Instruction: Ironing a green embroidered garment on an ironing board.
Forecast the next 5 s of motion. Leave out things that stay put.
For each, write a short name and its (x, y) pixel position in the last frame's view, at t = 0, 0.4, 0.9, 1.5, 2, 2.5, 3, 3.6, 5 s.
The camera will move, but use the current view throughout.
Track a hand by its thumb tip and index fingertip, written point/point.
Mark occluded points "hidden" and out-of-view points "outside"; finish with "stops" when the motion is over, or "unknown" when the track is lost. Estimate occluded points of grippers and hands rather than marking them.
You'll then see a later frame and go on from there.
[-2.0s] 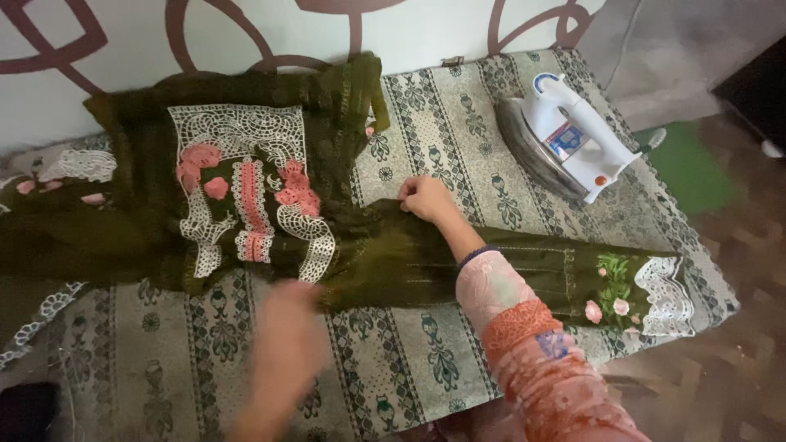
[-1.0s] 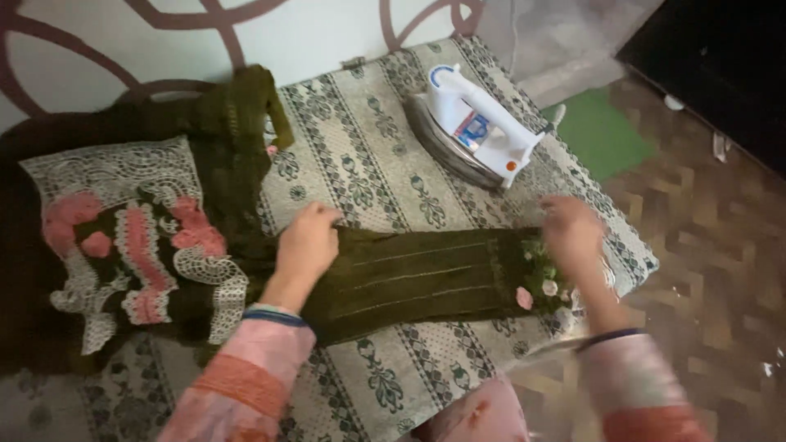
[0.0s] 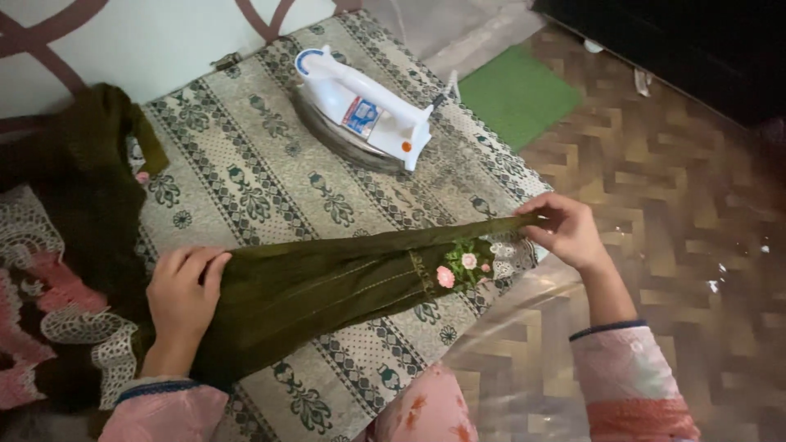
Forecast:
white electric iron: (360, 115) (360, 115) (360, 115) (412, 177) (457, 215) (367, 243) (303, 262) (254, 265) (249, 269)
green embroidered garment: (129, 289) (115, 289) (118, 281) (90, 288) (102, 286) (97, 302) (79, 305) (59, 308) (68, 344)
left hand: (225, 256)/(217, 253) (231, 247)/(224, 250) (236, 246)/(222, 248) (221, 243)/(211, 245) (223, 236)/(214, 235) (227, 235)/(220, 237) (226, 241)/(216, 242) (148, 247)/(141, 240) (256, 355)/(265, 350)
right hand: (526, 227)/(525, 211) (486, 194)/(489, 187) (483, 177)/(486, 170) (437, 161)/(422, 139) (476, 210)/(471, 190) (392, 231)/(384, 216) (318, 249)/(305, 230) (267, 251)/(253, 236) (365, 362)/(364, 358)

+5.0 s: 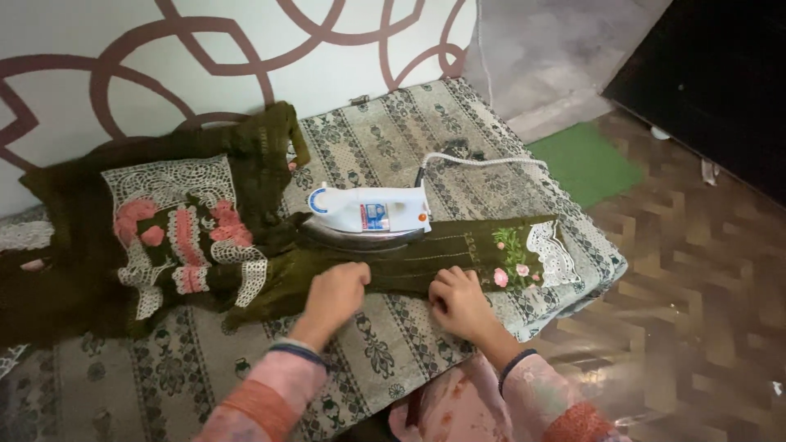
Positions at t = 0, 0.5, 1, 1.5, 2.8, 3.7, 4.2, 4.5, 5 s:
white electric iron: (366, 217) (366, 217) (366, 217) (366, 217) (388, 225) (487, 250) (495, 240) (485, 231) (485, 231)
green embroidered garment: (246, 239) (249, 240) (249, 240) (245, 245) (266, 233) (297, 227) (294, 235) (288, 232) (271, 237)
left hand: (358, 281)/(363, 280) (358, 275)/(360, 270) (366, 302)/(373, 291) (357, 290)/(361, 288) (398, 219)/(380, 207) (502, 241)/(487, 222) (513, 231)/(493, 217) (433, 277)/(437, 270) (406, 288)/(410, 281)
right hand: (437, 306)/(437, 302) (417, 299)/(418, 273) (432, 303)/(423, 279) (446, 295)/(437, 281) (543, 231)/(573, 232) (585, 275)/(603, 274) (541, 289)/(550, 276) (467, 291)/(467, 280) (459, 290)/(460, 285)

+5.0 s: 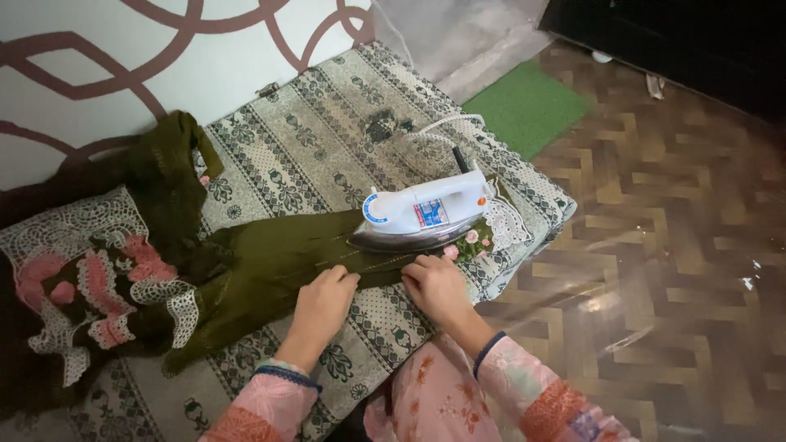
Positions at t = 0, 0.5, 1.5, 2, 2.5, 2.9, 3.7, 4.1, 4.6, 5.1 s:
white electric iron: (424, 212) (424, 212) (424, 212) (422, 223) (454, 222) (410, 222) (392, 233) (494, 229) (443, 204) (477, 201)
green embroidered garment: (178, 268) (177, 265) (166, 266) (167, 271) (152, 276) (149, 270) (165, 268) stops
left hand: (351, 288)/(355, 280) (358, 299)/(354, 295) (303, 328)/(310, 308) (185, 342)/(111, 348) (255, 232)/(253, 225) (247, 225)/(243, 223) (261, 223)/(259, 223) (265, 215)/(265, 215) (260, 209)/(253, 220) (261, 214)/(258, 216)
right hand: (407, 280)/(407, 275) (410, 286)/(410, 274) (371, 309)/(362, 291) (397, 243)/(403, 209) (421, 245)/(434, 213) (373, 238)/(393, 205) (361, 252)/(372, 218) (448, 233)/(473, 207) (406, 216)/(419, 179) (450, 219)/(453, 186)

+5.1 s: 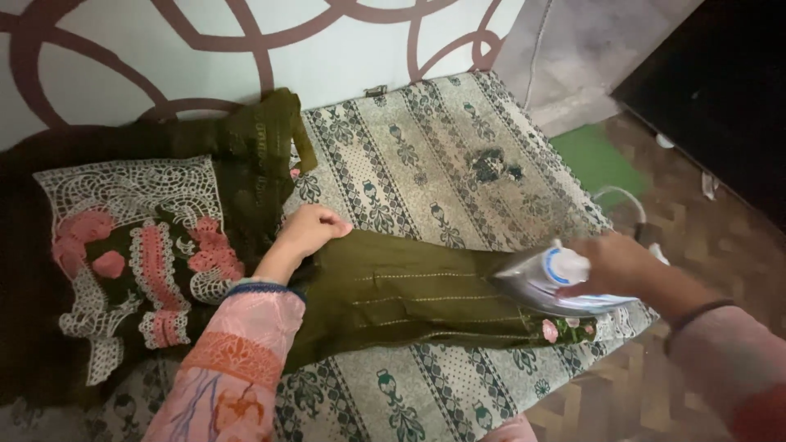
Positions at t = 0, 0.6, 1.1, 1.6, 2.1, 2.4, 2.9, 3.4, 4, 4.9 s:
white electric iron: (575, 279) (555, 279) (565, 267) (565, 267) (565, 267) (565, 267) (563, 263) (511, 247) (389, 230) (458, 291)
green embroidered garment: (236, 258) (223, 262) (223, 264) (237, 260) (248, 254) (251, 252) (252, 252) (241, 246) (226, 246) (240, 268)
left hand: (348, 229)/(341, 230) (343, 226)/(335, 226) (333, 322)/(337, 314) (401, 313)/(386, 322) (387, 330)/(382, 347) (381, 345)/(382, 350) (397, 329)/(386, 342) (393, 323)/(384, 342) (390, 324)/(380, 340) (301, 331)/(282, 341)
right hand: (560, 298)/(564, 261) (509, 281)/(514, 215) (363, 221)/(364, 216) (361, 217)/(360, 213) (357, 213)/(356, 210) (361, 232)/(357, 218) (550, 284)/(558, 249) (494, 259)/(508, 228) (358, 243)/(378, 206) (438, 310)/(445, 273)

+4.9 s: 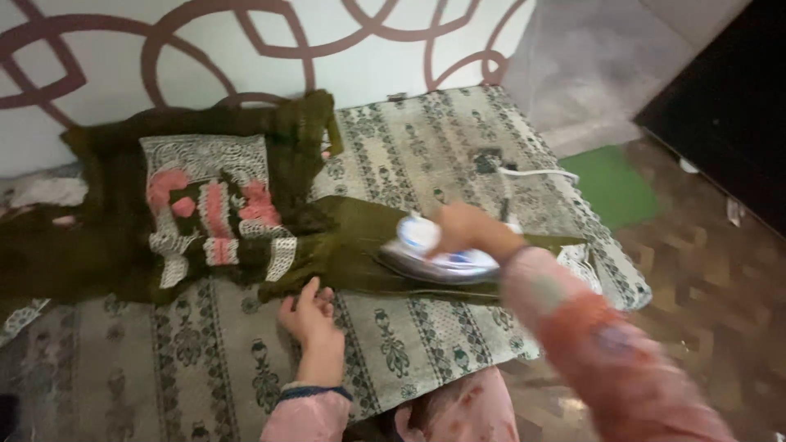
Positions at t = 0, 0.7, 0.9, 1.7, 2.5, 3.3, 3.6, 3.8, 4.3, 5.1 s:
white electric iron: (447, 252) (397, 260) (369, 260) (343, 257) (344, 252) (344, 252) (344, 252) (344, 252) (344, 252) (417, 279)
green embroidered garment: (270, 221) (269, 221) (273, 221) (255, 223) (264, 222) (261, 224) (263, 225) (265, 226) (258, 229) (272, 223)
left hand: (315, 279)/(298, 288) (273, 268)/(237, 263) (266, 272)/(234, 253) (351, 247)/(345, 214) (381, 282)/(388, 272) (388, 300)/(389, 299) (392, 305)/(392, 302) (397, 314)/(396, 310) (346, 241)/(347, 202) (425, 271)/(429, 250)
right hand: (427, 262)/(436, 236) (383, 280)/(390, 249) (359, 281)/(367, 252) (492, 324)/(493, 310) (425, 298)/(430, 290) (426, 309)/(430, 302) (423, 313)/(423, 291) (426, 312)/(424, 300) (408, 271)/(418, 232) (570, 291)/(616, 282)

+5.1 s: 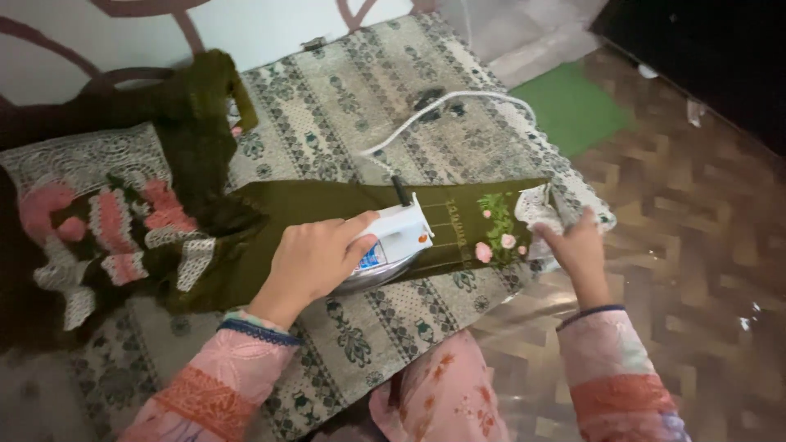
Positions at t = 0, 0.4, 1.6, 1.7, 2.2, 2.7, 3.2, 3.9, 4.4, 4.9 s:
white electric iron: (366, 252) (406, 245) (540, 211) (557, 216) (530, 215) (496, 190) (475, 173) (462, 175) (451, 181) (458, 175)
green embroidered garment: (194, 221) (227, 211) (235, 209) (225, 209) (225, 209) (200, 204) (206, 213) (214, 223) (200, 228) (198, 214)
left hand: (372, 241)/(374, 217) (414, 236)/(412, 213) (546, 205)/(540, 184) (565, 205)/(557, 184) (397, 171)/(413, 161) (393, 182)/(391, 179) (385, 183)/(376, 178) (400, 299)/(404, 293) (413, 273)/(410, 270) (464, 177)/(484, 151)
right hand: (538, 228)/(584, 210) (536, 209)/(565, 201) (588, 225)/(579, 188) (615, 222)/(612, 185) (509, 232)/(527, 203) (467, 198)/(491, 171) (456, 185)/(471, 156) (437, 183)/(449, 122) (429, 256)/(416, 270) (412, 255)/(417, 269)

